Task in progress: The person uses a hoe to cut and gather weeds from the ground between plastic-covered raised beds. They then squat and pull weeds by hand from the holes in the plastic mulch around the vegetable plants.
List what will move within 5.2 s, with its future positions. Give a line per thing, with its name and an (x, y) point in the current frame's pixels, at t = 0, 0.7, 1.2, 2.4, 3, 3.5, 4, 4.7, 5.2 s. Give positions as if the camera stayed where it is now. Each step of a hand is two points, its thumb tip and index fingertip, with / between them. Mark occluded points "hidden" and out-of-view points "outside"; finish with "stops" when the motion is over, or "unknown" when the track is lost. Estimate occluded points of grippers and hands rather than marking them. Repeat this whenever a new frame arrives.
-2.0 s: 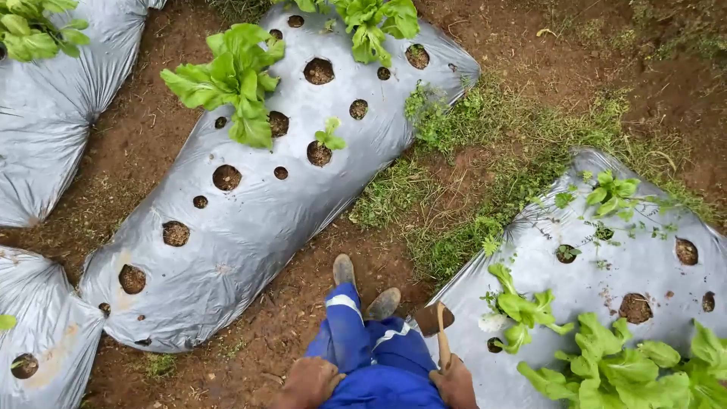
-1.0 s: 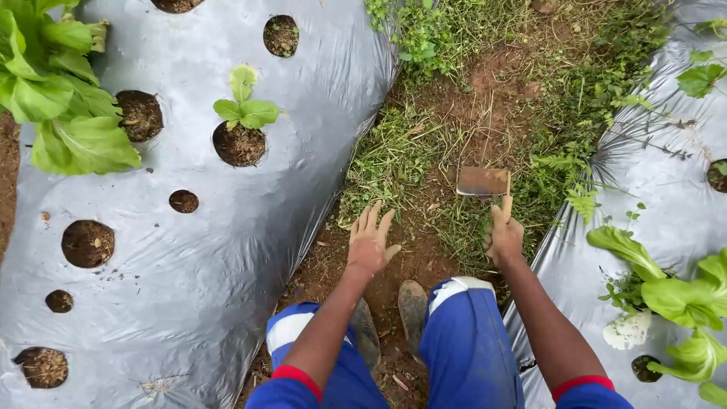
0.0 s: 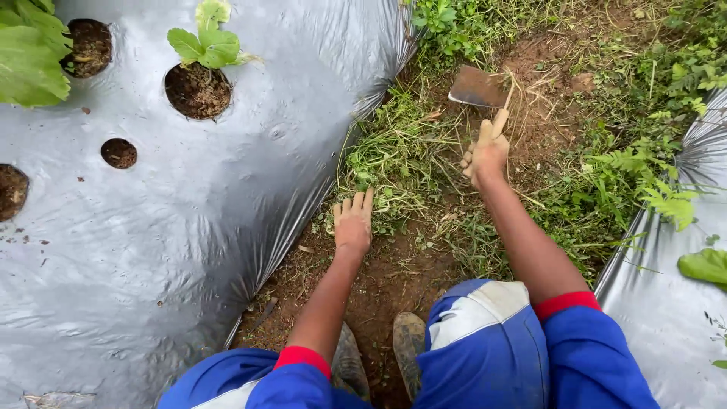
small hand hoe with wooden handle: (491, 100) (421, 203) (539, 90) (505, 114) (457, 155) (483, 99) (491, 98) (435, 165) (497, 113)
bundle of cut weeds: (389, 165) (387, 207) (392, 209) (404, 209) (402, 211) (400, 209) (401, 209) (403, 210) (411, 212)
left hand: (356, 229)/(369, 190) (369, 232)/(399, 192) (373, 233)/(400, 203) (371, 235)/(407, 194) (373, 229)/(407, 199) (369, 231)/(408, 189) (374, 234)/(408, 187) (372, 235)/(409, 184) (375, 235)/(408, 191)
right hand: (486, 122)/(479, 132) (413, 223)/(418, 234) (533, 102)/(528, 115) (498, 137)/(489, 148) (454, 175)/(448, 192) (490, 109)/(489, 122) (494, 113)/(493, 122) (435, 188)/(434, 201) (494, 135)/(485, 149)

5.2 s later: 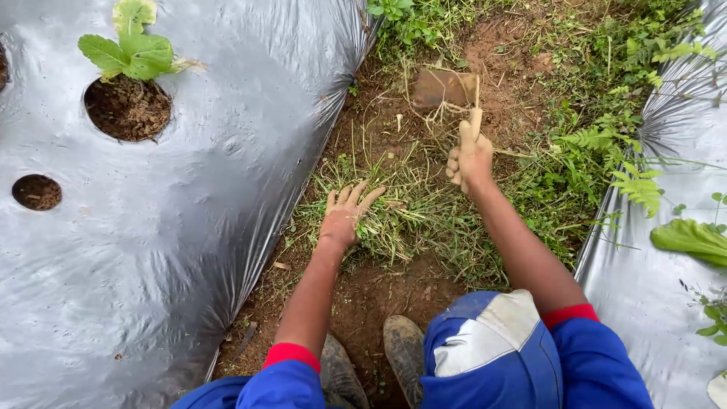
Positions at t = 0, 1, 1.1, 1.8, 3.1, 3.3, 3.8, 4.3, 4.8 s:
small hand hoe with wooden handle: (463, 100) (462, 113) (483, 75) (396, 168) (439, 184) (449, 162) (537, 203) (402, 209) (429, 155)
bundle of cut weeds: (386, 210) (378, 212) (381, 211) (376, 214) (386, 219) (389, 217) (390, 220) (375, 224) (379, 218)
left hand: (352, 240)/(381, 190) (356, 228)/(383, 193) (356, 229)/(383, 192) (345, 225)/(390, 186) (353, 244)/(383, 197) (361, 245)/(381, 197) (354, 242)/(388, 197) (351, 237)/(391, 201) (346, 237)/(391, 202)
right hand: (463, 124)/(455, 138) (459, 137)/(453, 151) (474, 99)/(466, 112) (396, 196)/(394, 208) (453, 239)/(460, 234) (455, 219)/(459, 230) (513, 226)/(508, 237) (398, 244)/(407, 245) (441, 166)/(430, 187)

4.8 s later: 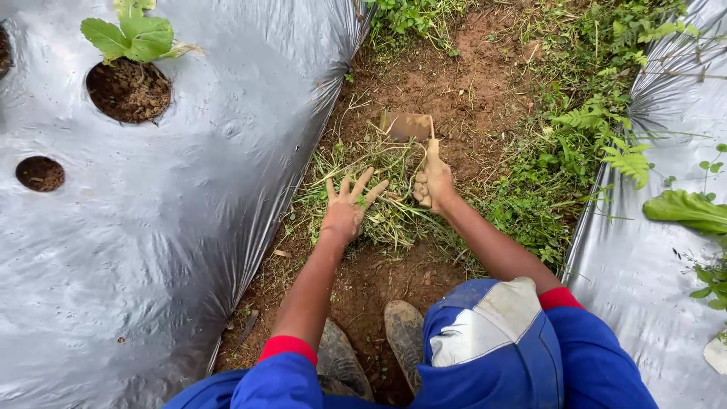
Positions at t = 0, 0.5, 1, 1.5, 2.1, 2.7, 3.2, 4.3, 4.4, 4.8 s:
small hand hoe with wooden handle: (423, 134) (418, 221) (419, 246) (387, 215) hidden hidden hidden hidden hidden hidden
bundle of cut weeds: (375, 199) (381, 227) (380, 246) (343, 254) hidden hidden hidden hidden hidden hidden
left hand: (343, 219)/(386, 183) (370, 281)/(399, 218) (343, 250)/(400, 237) (317, 314)/(371, 247) unknown
right hand: (435, 145)/(424, 166) (415, 222)/(411, 243) (422, 248)/(417, 269) (396, 220)/(394, 266) unknown

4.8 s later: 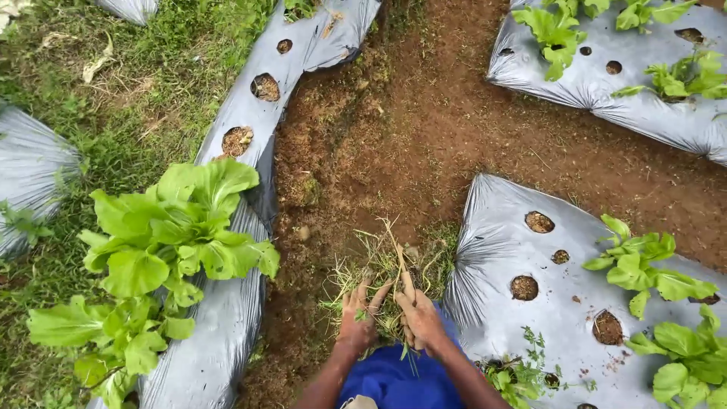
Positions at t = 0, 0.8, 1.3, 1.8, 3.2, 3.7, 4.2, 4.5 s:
small hand hoe with wooden handle: (403, 266) (479, 65) outside outside outside outside outside outside
bundle of cut weeds: (384, 286) (435, 148) (451, 61) outside outside outside outside outside
left hand: (359, 323)/(389, 282) (430, 125)/(459, 94) (454, 4)/outside outside outside outside outside outside
right hand: (396, 293)/(400, 304) (471, 79)/(469, 91) outside outside outside outside outside outside

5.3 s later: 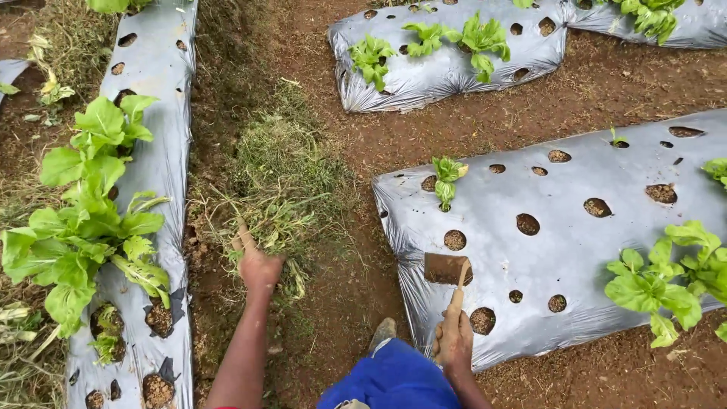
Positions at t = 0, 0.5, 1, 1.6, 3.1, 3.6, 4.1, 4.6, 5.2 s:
small hand hoe with wooden handle: (457, 279) (414, 190) (385, 153) (402, 168) (486, 319) outside outside outside outside
bundle of cut weeds: (270, 227) (285, 158) (285, 158) (285, 158) (285, 158) hidden hidden hidden hidden
left hand: (285, 256)/(234, 216) (372, 179)/(354, 158) (374, 172)/(379, 150) (381, 178)/(393, 170) (455, 294)/(457, 289) outside/(538, 389) outside outside outside
right hand: (459, 296)/(443, 323) (407, 219)/(404, 222) (370, 174)/(385, 173) (381, 184)/(389, 184) (457, 338)/(472, 334) outside outside outside outside

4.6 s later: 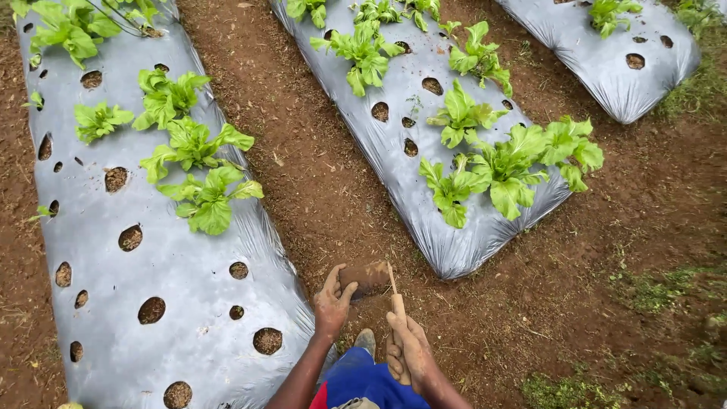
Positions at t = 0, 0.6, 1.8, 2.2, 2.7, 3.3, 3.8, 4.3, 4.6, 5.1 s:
small hand hoe with wooden handle: (382, 286) (528, 263) (726, 157) outside outside outside outside outside outside outside
left hand: (355, 283)/(345, 264) (480, 240)/(484, 238) (683, 175)/(673, 177) outside/(712, 125) outside outside outside outside outside outside
right hand: (389, 317)/(387, 299) (526, 288)/(522, 304) (726, 179)/(718, 189) outside outside outside outside outside outside outside

